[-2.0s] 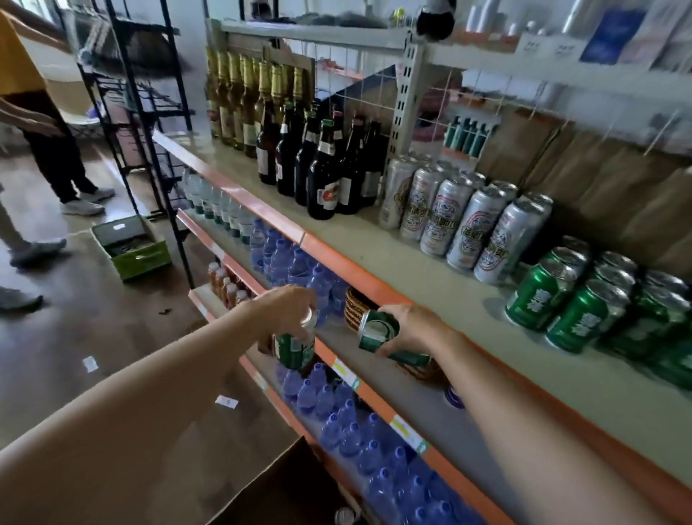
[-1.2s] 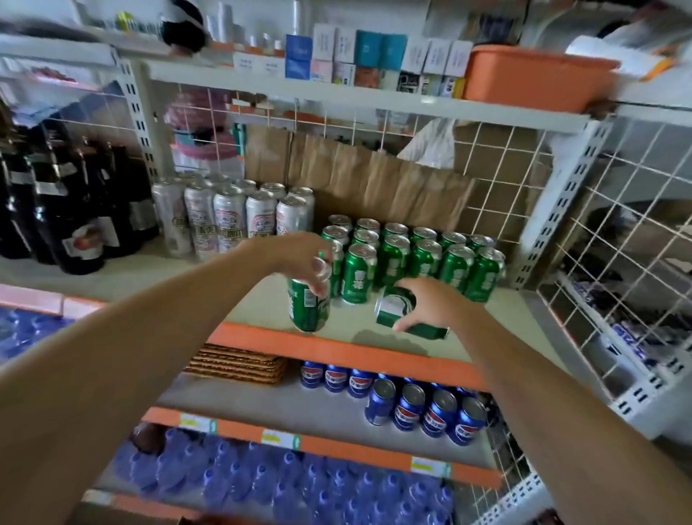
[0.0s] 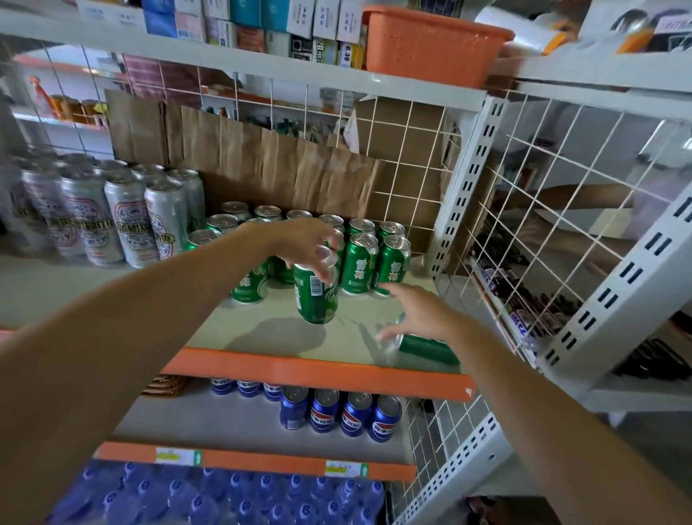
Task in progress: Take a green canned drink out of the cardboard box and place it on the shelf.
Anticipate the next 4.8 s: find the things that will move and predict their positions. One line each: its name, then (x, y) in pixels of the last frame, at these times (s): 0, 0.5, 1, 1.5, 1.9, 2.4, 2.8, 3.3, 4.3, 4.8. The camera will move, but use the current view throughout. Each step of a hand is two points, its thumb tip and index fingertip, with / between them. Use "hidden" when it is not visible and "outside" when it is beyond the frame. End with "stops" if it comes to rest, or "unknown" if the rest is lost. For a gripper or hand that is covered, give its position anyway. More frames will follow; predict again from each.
green beer can: (316, 290) (299, 270) (296, 265) (293, 259) (302, 247) (314, 247) (313, 252) (315, 247) (299, 276) (286, 281)
green beer can: (426, 345) (406, 282) stops
left hand: (332, 281)/(339, 250) (315, 256)/(317, 235) (309, 240)/(317, 218) (305, 235)/(313, 222) (306, 226)/(304, 214) (302, 245)/(307, 222) (304, 258)/(300, 237) (311, 262)/(299, 256) (313, 249)/(314, 237) (303, 275)/(305, 249)
right hand: (373, 340)/(377, 279) (293, 293)/(316, 258) (291, 285)/(300, 264) (293, 276)/(300, 257) (306, 267)/(324, 245) (327, 246)/(327, 243) (329, 241)/(333, 231) (324, 253)/(332, 244) (309, 275)/(325, 246) (337, 320)/(353, 301)

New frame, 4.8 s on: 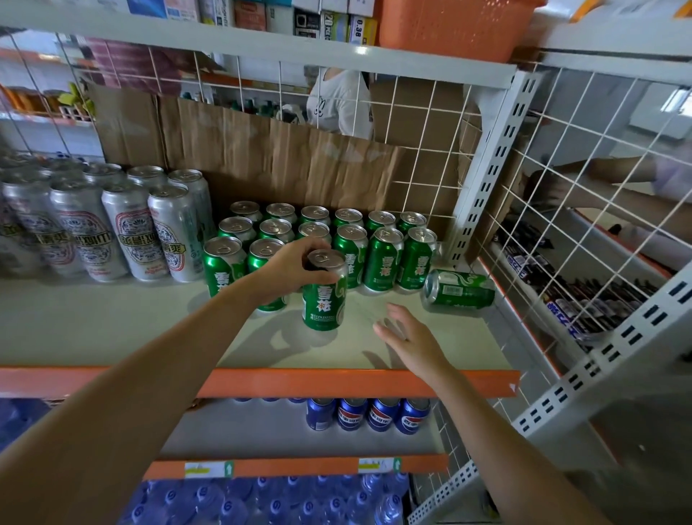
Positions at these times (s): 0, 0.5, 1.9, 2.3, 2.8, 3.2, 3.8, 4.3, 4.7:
green beer can: (323, 291) (318, 292) (311, 270) stops
green beer can: (460, 290) (460, 290) (460, 290) (460, 290) (453, 281) (451, 282) (396, 295) (372, 301) (386, 302)
left hand: (336, 281)/(333, 252) (331, 288)/(323, 254) (366, 318)/(375, 272) (359, 349)/(359, 320) (357, 346)/(360, 316) (358, 346)/(359, 318) (369, 326)/(362, 277) (361, 331)/(351, 288) (361, 319)/(348, 288)
right hand: (373, 325)/(384, 301) (369, 336)/(379, 312) (371, 337)/(380, 309) (382, 330)/(389, 307) (443, 308)/(460, 263) (448, 310)/(453, 270) (387, 328)/(394, 277) (359, 335)/(364, 274) (381, 334)/(388, 271)

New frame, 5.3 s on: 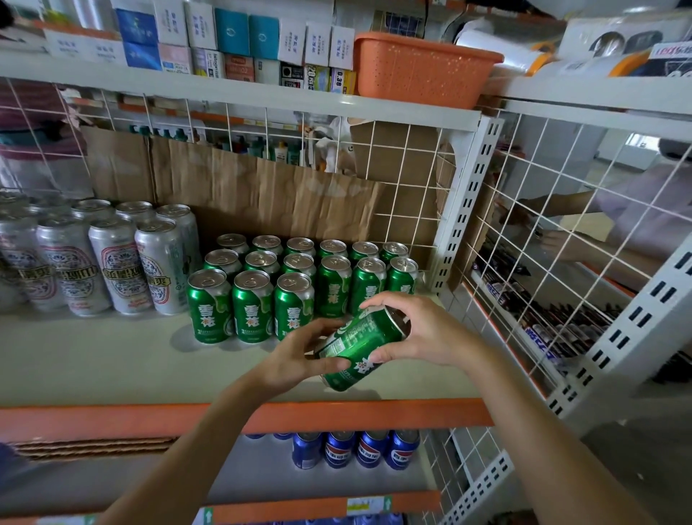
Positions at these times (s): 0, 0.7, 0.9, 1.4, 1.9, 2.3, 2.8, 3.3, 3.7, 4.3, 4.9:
green beer can: (360, 347) (358, 335) (359, 337) (361, 336) (348, 331) (342, 339) (339, 341) (336, 335) (332, 318) (332, 314) (336, 311)
left hand: (352, 364)/(349, 326) (352, 352)/(351, 327) (351, 355)/(351, 329) (366, 363)/(360, 328) (357, 361)/(340, 323) (346, 370)/(334, 328) (344, 363)/(332, 313) (354, 326)/(357, 293) (348, 307)/(350, 280) (349, 302)/(350, 274) (331, 298)/(328, 255)
right hand: (366, 358)/(356, 305) (371, 343)/(380, 291) (364, 337)/(376, 296) (361, 323)/(367, 292) (387, 312)/(383, 304) (381, 353)/(390, 340) (383, 365)/(387, 342) (383, 365)/(388, 343) (384, 366)/(388, 342) (383, 366)/(387, 342) (375, 354)/(389, 324)

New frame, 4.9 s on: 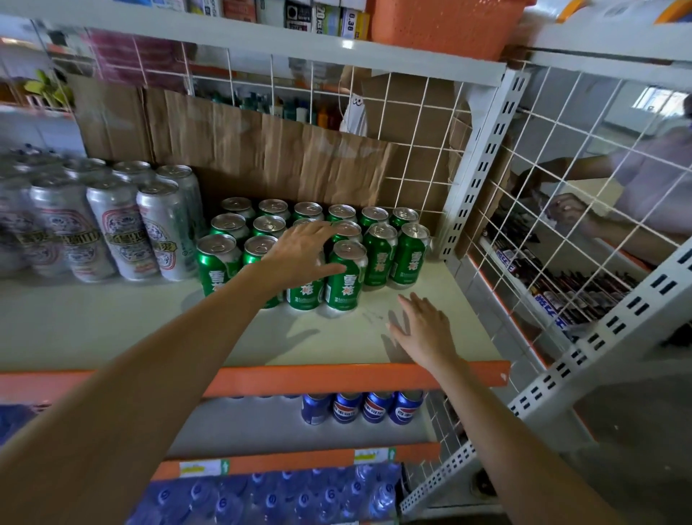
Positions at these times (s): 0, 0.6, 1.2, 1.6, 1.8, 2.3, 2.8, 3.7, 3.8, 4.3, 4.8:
left hand: (344, 265)/(340, 221) (294, 320)/(286, 265) (244, 509)/(226, 431) outside outside outside outside outside outside outside outside
right hand: (387, 320)/(399, 291) (374, 326)/(388, 287) (345, 448)/(347, 384) outside/(147, 472) outside outside outside outside outside outside outside

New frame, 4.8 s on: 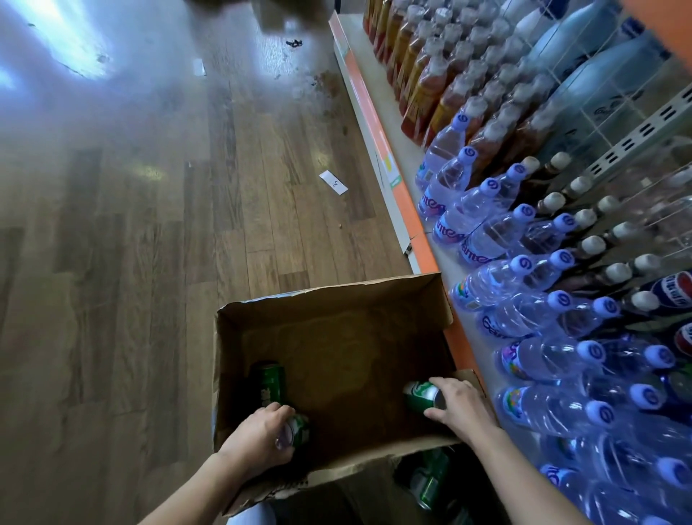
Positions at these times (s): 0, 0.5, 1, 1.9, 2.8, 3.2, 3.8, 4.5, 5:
green beer can: (423, 396) (457, 391) outside hidden hidden hidden hidden hidden hidden
left hand: (292, 443)/(295, 405) (293, 442)/(294, 385) (271, 288)/(317, 227) unknown
right hand: (423, 403)/(429, 369) (459, 403)/(461, 358) outside unknown

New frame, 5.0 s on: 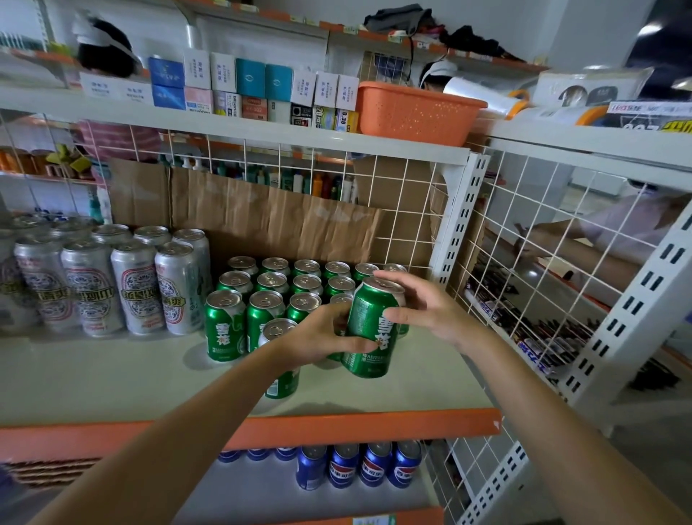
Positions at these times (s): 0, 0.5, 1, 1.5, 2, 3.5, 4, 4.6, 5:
green beer can: (279, 362) (279, 362) (279, 362) (279, 362) (279, 362) (279, 357) (288, 359) (318, 349) (332, 339)
left hand: (375, 349)/(376, 323) (378, 353)/(376, 318) (379, 358)/(372, 314) (341, 322)/(337, 286) (317, 337)/(318, 316) (294, 361)/(298, 314) (296, 358)/(303, 313) (323, 341)/(340, 297) (333, 333)/(337, 285)
right hand: (379, 317)/(369, 276) (378, 305)/(375, 271) (377, 324)/(377, 288) (374, 329)/(384, 295) (375, 328)/(384, 299) (381, 336)/(397, 305) (365, 352)/(375, 318) (314, 378)/(328, 328) (319, 368)/(341, 328)

